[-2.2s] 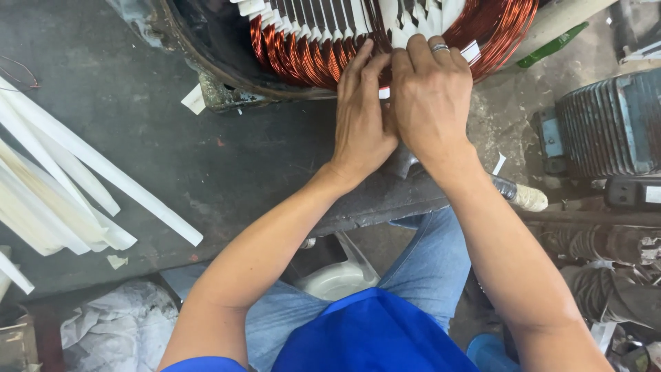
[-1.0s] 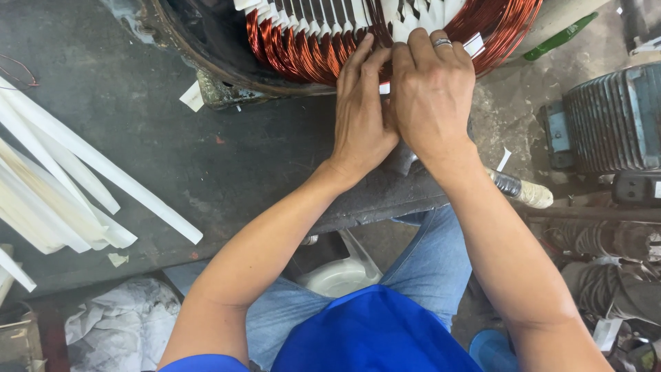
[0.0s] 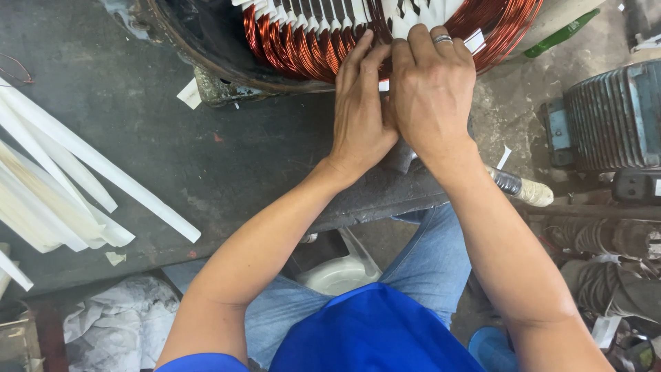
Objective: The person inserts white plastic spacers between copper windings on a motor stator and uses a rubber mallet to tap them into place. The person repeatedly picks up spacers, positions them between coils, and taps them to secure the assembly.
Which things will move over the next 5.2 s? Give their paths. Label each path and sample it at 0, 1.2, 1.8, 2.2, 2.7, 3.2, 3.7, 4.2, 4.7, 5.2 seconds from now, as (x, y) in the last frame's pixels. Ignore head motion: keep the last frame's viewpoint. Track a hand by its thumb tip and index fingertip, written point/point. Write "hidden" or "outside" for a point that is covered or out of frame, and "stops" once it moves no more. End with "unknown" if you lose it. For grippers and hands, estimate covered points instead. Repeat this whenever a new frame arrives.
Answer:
right hand: (411, 54)/(405, 60) (412, 50)/(406, 62) (413, 53)/(407, 62) (412, 49)/(406, 63) (412, 50)/(406, 63) (413, 51)/(407, 62) (414, 48)/(408, 63) (412, 47)/(407, 63) (412, 50)/(406, 61) (401, 43)/(411, 62)

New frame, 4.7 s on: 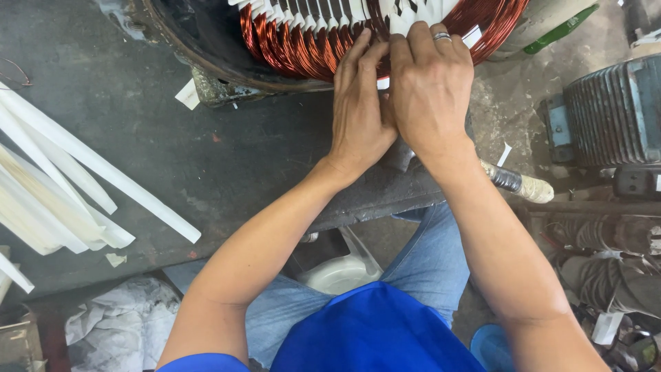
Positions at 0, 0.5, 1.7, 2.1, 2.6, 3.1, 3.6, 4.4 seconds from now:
left hand: (387, 95)/(386, 45) (390, 94)/(386, 44) (379, 94)/(389, 35) (385, 86)/(391, 37) (394, 80)/(396, 35) (383, 65)/(397, 38) (395, 69)/(399, 34) (395, 69)/(398, 34)
right hand: (409, 48)/(403, 59) (398, 41)/(408, 60) (406, 57)/(405, 54) (405, 65)/(400, 51) (414, 51)/(413, 43) (417, 53)/(416, 54) (422, 61)/(415, 56) (423, 61)/(414, 53)

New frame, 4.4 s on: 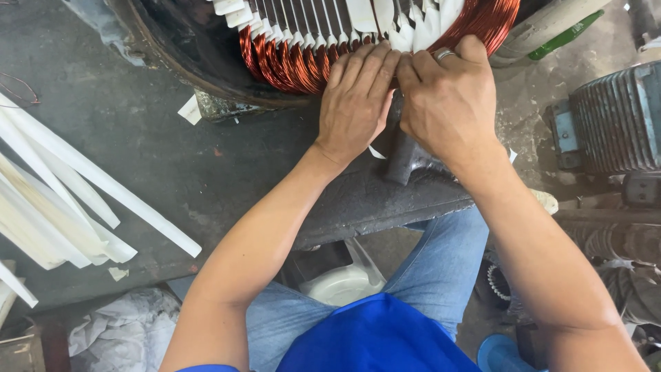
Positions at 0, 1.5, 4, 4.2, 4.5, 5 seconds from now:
pair of white plastic spacer strips: (371, 14) (371, 14) hidden hidden (419, 224) (318, 154)
left hand: (393, 83)/(396, 50) (397, 82)/(396, 49) (382, 79)/(395, 57) (383, 82)/(399, 60) (411, 88)/(400, 50) (417, 82)/(386, 78)

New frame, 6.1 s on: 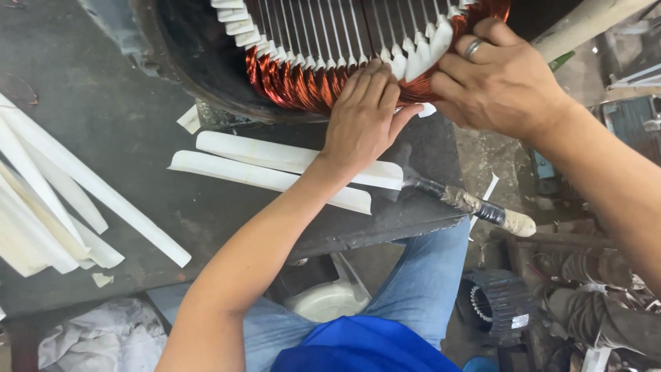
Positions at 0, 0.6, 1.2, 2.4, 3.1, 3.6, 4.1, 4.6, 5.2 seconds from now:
right hand: (420, 84)/(451, 84) (424, 91)/(451, 90) (440, 100)/(471, 71) unknown

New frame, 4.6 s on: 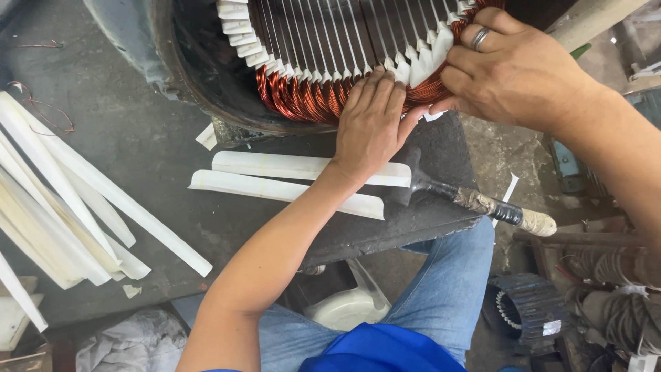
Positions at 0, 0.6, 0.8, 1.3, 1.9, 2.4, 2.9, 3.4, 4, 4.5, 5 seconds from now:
left hand: (427, 110)/(401, 89) (428, 110)/(402, 88) (427, 111)/(403, 87) (427, 111)/(400, 87) (427, 117)/(403, 83) (430, 119)/(404, 88) (429, 118)/(406, 85) (426, 119)/(404, 84) (431, 124)/(406, 88) (429, 121)/(406, 89) (426, 117)/(405, 90)

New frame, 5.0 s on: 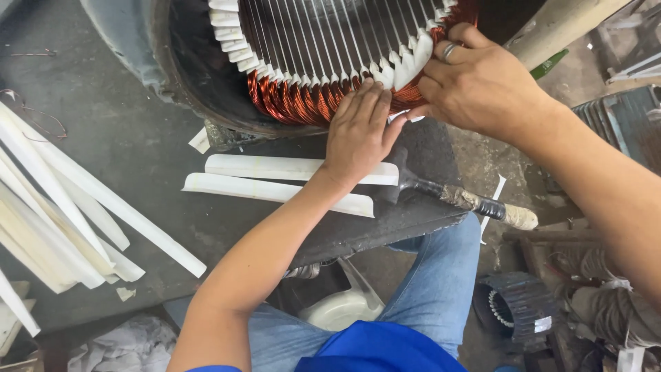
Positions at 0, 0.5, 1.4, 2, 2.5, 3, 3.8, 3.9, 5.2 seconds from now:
black rubber mallet with taped handle: (451, 195) (451, 195) (451, 195) (451, 195) (451, 195) (451, 195) (453, 198) (437, 209) (414, 110)
left hand: (409, 118)/(389, 93) (422, 114)/(405, 98) (429, 104)/(397, 92) (429, 101)/(403, 97) (429, 97)/(411, 91) (432, 90)/(414, 46) (443, 98)/(442, 52) (430, 93)/(441, 52) (476, 111)/(468, 70)
right hand: (404, 117)/(440, 90) (435, 106)/(459, 70) (438, 89)/(467, 60) (433, 92)/(460, 57) (443, 80)/(463, 64) (483, 112)/(497, 99) (447, 214)/(500, 171) (421, 238)/(478, 180) (427, 127)/(424, 81)

